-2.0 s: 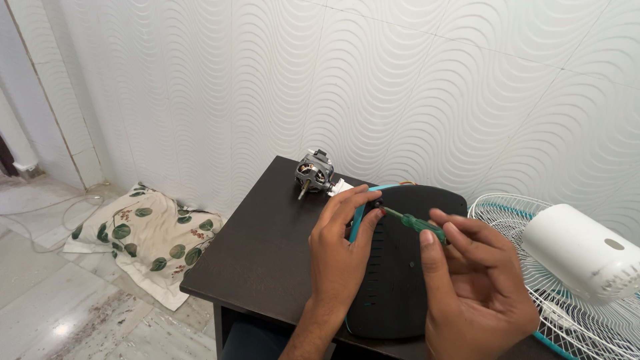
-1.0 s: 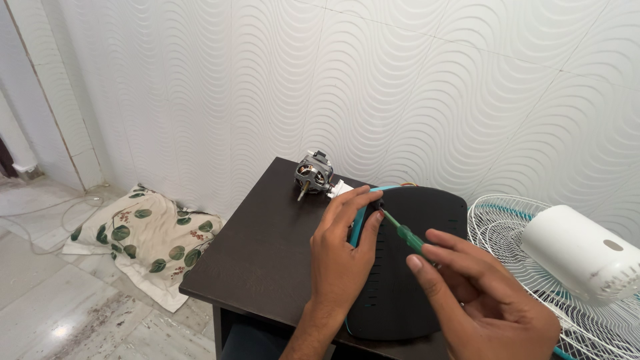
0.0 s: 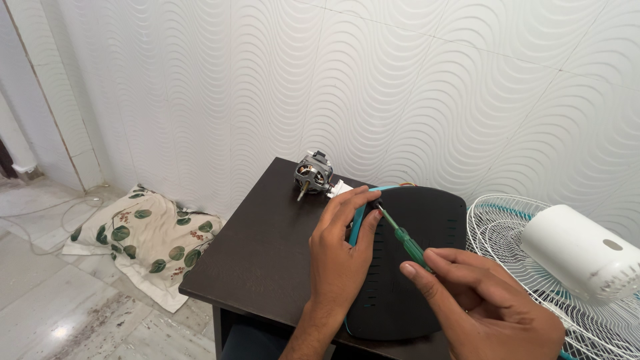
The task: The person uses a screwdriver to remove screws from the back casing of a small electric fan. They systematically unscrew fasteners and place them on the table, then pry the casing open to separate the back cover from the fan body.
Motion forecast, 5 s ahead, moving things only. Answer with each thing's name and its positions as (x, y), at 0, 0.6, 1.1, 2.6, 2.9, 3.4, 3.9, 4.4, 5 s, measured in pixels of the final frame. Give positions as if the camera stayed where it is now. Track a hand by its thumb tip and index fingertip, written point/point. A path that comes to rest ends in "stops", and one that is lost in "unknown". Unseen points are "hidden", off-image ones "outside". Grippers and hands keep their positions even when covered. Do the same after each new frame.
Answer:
green screwdriver: (403, 237) (406, 237) (409, 237) (413, 230) (415, 229) (413, 231) (410, 232) (413, 230) (410, 239)
right hand: (421, 272)/(429, 262) (426, 266)/(436, 260) (428, 263)/(439, 257) (433, 249)/(446, 236) (441, 252)/(452, 233) (436, 253)/(455, 234) (434, 250)/(443, 238) (440, 251)/(448, 236) (440, 272)/(444, 256)

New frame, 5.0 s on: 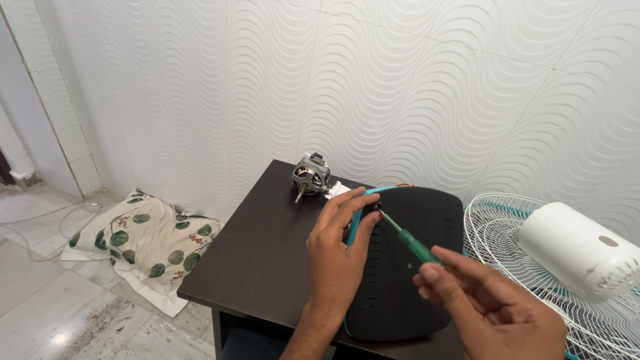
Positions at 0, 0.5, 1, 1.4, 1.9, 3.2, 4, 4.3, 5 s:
green screwdriver: (408, 239) (406, 241) (409, 234) (414, 227) (418, 228) (416, 230) (415, 220) stops
right hand: (438, 271)/(442, 256) (429, 288)/(432, 262) (434, 263)/(439, 247) (438, 248)/(450, 234) (448, 248)/(458, 234) (443, 259)/(453, 238) (445, 242)/(453, 215) (445, 234)/(453, 213) (438, 233)/(455, 213)

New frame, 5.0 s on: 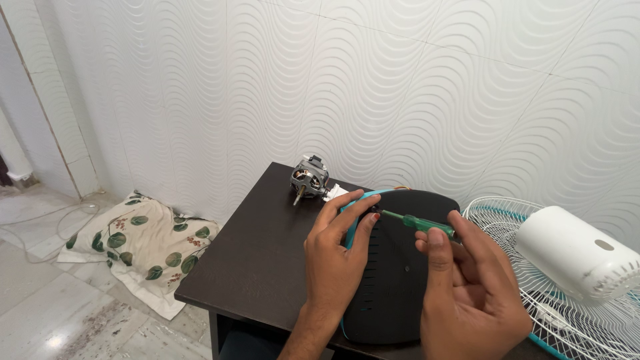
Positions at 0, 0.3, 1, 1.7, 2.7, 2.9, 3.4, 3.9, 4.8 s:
right hand: (437, 234)/(454, 215) (449, 234)/(469, 215) (441, 245)/(459, 227) (442, 245)/(452, 234) (439, 246)/(452, 234) (439, 254)/(452, 235) (439, 247)/(456, 229) (434, 248)/(446, 230) (433, 248)/(446, 226)

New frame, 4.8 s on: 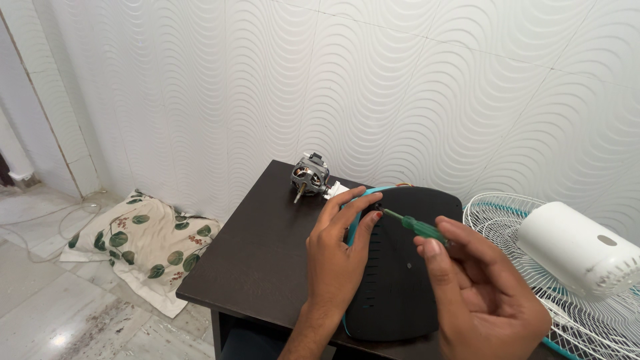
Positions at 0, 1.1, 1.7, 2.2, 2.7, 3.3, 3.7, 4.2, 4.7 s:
green screwdriver: (414, 226) (412, 229) (398, 243) (401, 241) (404, 243) (413, 231) stops
right hand: (434, 246)/(448, 223) (433, 247)/(450, 230) (415, 282)/(419, 266) (418, 282)/(421, 256) (417, 275)/(425, 247) (435, 254)/(443, 234) (440, 258)/(441, 240) (441, 263)/(449, 245) (436, 265)/(437, 241)

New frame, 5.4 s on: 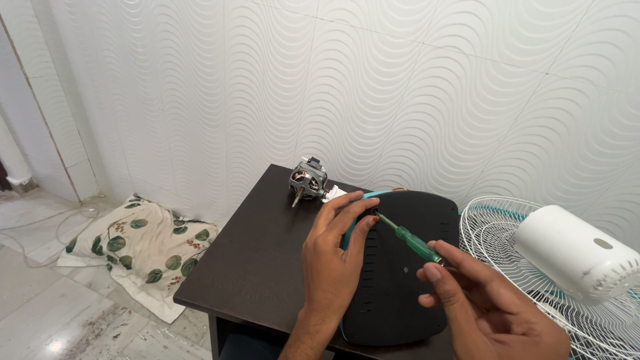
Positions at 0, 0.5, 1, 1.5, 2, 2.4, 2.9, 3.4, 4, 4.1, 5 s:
green screwdriver: (408, 238) (419, 234) (484, 261) (443, 270) (433, 281) (429, 280) (458, 274) (496, 301) (535, 335) (530, 330) (513, 340)
fan body with black and teal base: (405, 269) (405, 269) (420, 261) stops
black rubber foot with screw: (373, 211) (381, 212) (387, 214) (397, 220) (404, 226) (409, 230) (420, 232) (468, 259) (505, 306) (497, 305) (481, 321)
left hand: (373, 217)/(374, 202) (385, 223)/(382, 208) (390, 227)/(389, 211) (395, 233)/(394, 213) (404, 239)/(402, 217) (405, 240)/(408, 220) (414, 245)/(413, 228) (464, 268)/(468, 248) (511, 334)/(511, 301) (512, 336)/(503, 295) (486, 286)/(491, 270)
right hand: (439, 265)/(445, 244) (453, 260)/(461, 244) (548, 256)/(543, 244) (424, 237)/(403, 238) (420, 235)/(404, 254) (418, 234)/(401, 251) (426, 240)/(424, 237) (463, 271)/(466, 266) (509, 310)/(509, 302) (502, 312)/(503, 304) (485, 326)/(489, 316)

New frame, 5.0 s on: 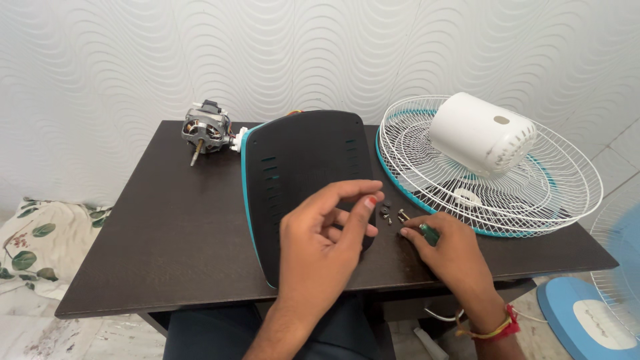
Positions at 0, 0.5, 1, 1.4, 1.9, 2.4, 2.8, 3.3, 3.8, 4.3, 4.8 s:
green screwdriver: (430, 236) (448, 209) (413, 158) (379, 159) (374, 137) (302, 66) (283, 63) (269, 66) (260, 68) (249, 56) (281, 49)
fan body with black and teal base: (312, 192) (312, 192) (312, 192) (283, 208) (260, 211) (254, 211) (254, 213) (249, 210) (250, 210) (247, 212) (242, 213)
left hand: (372, 201)/(377, 183) (223, 166)/(216, 145) (263, 198)/(205, 147) (243, 183)/(230, 151) (211, 165)/(205, 148) (251, 148)/(233, 117) (257, 151)/(239, 114) (253, 139)/(245, 115) (250, 141)/(244, 119) (247, 140)/(239, 118) (238, 145)/(228, 121)
right hand: (405, 232)/(408, 222) (424, 189)/(412, 196) (470, 114)/(409, 154) (371, 159)/(376, 145) (377, 130)/(389, 115) (300, 51)/(318, 12) (277, 51)/(289, 8) (260, 52)/(268, 18) (247, 65)/(258, 22) (238, 66)/outside (270, 49)/outside

